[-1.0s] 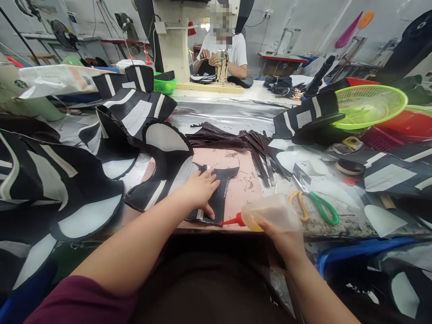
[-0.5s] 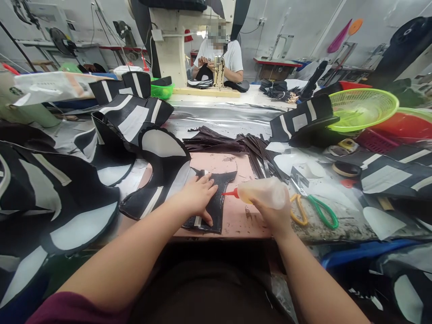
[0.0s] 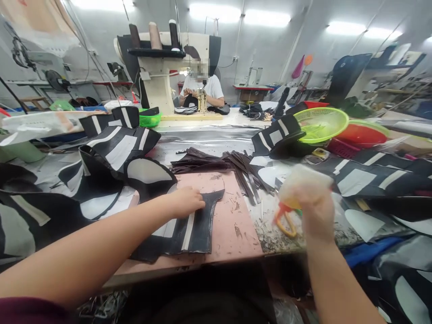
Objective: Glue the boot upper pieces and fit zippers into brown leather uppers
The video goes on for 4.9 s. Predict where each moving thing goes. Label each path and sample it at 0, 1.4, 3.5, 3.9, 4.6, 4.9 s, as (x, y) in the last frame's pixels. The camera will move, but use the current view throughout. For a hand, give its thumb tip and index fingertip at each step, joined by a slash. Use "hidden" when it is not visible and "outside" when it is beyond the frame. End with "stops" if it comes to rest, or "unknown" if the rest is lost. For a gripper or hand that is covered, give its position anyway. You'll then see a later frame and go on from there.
glue squeeze bottle with red nozzle: (300, 189) (288, 208) stops
black-lined boot upper with white strips: (169, 207) (367, 136) outside outside hidden hidden
black-lined boot upper with white strips: hidden hidden hidden outside (255, 210) (197, 170)
right hand: (289, 191)/(294, 186) (407, 234)/(398, 210) outside outside unknown

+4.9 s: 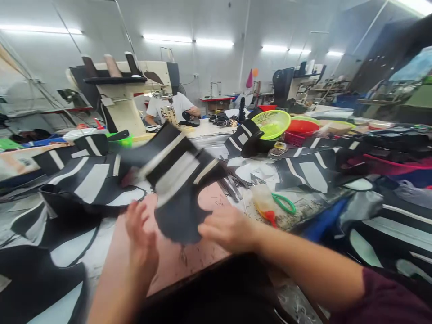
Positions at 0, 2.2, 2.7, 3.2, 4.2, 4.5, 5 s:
glue squeeze bottle with red nozzle: (264, 202) (264, 202) (264, 202) (264, 202) (278, 188) (228, 183) (210, 178)
black-lined boot upper with white strips: (179, 184) (178, 240) (176, 245) (173, 240) (160, 219) (164, 220) (164, 222)
white half-moon toe piece: hidden (203, 249) (203, 253) (190, 265) (158, 271) (160, 274) (163, 274)
right hand: (208, 234)/(203, 241) (213, 236)/(210, 227) (216, 237)/(210, 230) (210, 276)/(200, 260) (281, 179)/(270, 186) (226, 185)/(230, 181) (206, 181)/(217, 176)

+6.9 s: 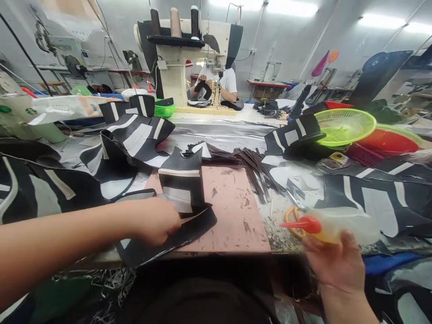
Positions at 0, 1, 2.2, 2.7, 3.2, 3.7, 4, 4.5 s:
glue squeeze bottle with red nozzle: (334, 225) (338, 230) (266, 204) (270, 218) (277, 243) (273, 234) (269, 223) (309, 218)
black-lined boot upper with white strips: (177, 207) (193, 205) (180, 204) stops
left hand: (169, 231)/(169, 231) (205, 220)/(226, 195) (211, 238)/(211, 193) (215, 244)/(212, 193) unknown
right hand: (341, 230)/(329, 222) (348, 234)/(333, 224) (257, 207)/(268, 200) (261, 221)/(274, 211) (269, 251)/(280, 235) (264, 238)/(280, 227) (260, 229)/(276, 219) (290, 212)/(318, 201)

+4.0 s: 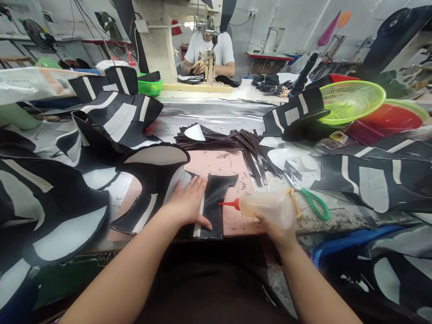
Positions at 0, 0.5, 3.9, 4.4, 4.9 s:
glue squeeze bottle with red nozzle: (263, 206) (306, 200) (291, 199) stops
right hand: (254, 213)/(271, 201) (286, 194)/(315, 183) outside unknown

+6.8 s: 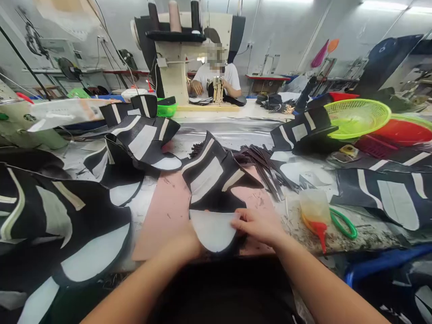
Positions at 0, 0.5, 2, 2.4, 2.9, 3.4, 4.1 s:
glue squeeze bottle with red nozzle: (315, 212) (315, 212) (321, 209) (274, 170) (248, 165) (250, 175) (258, 216)
black-lined boot upper with white strips: (215, 189) (217, 189) (195, 205) (187, 205) stops
white half-moon toe piece: (213, 229) (225, 236) (210, 234) (189, 230) (185, 227) (193, 225) (194, 228)
right hand: (230, 224)/(237, 226) (240, 227)/(249, 233) (324, 195)/(326, 195) (272, 172)/(275, 167) (241, 167)/(246, 165) (243, 178)/(247, 178) (251, 219)/(256, 216)

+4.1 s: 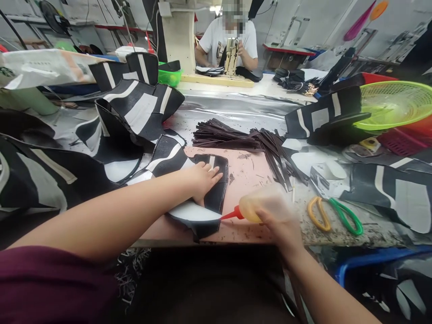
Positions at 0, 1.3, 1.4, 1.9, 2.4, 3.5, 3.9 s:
glue squeeze bottle with red nozzle: (262, 205) (392, 236) (407, 239) (415, 234) outside (429, 246) (323, 187)
black-lined boot upper with white strips: (188, 184) (206, 179) (208, 178) (234, 180) (237, 170) (193, 197) (187, 194)
white half-moon toe piece: (194, 212) hidden hidden (242, 224) (229, 212) hidden hidden
right hand: (255, 208)/(261, 205) (401, 237)/(351, 215) (412, 242)/(366, 224) (417, 237)/(366, 218) outside/(387, 230) (415, 242)/(370, 221) (293, 186)/(299, 177)

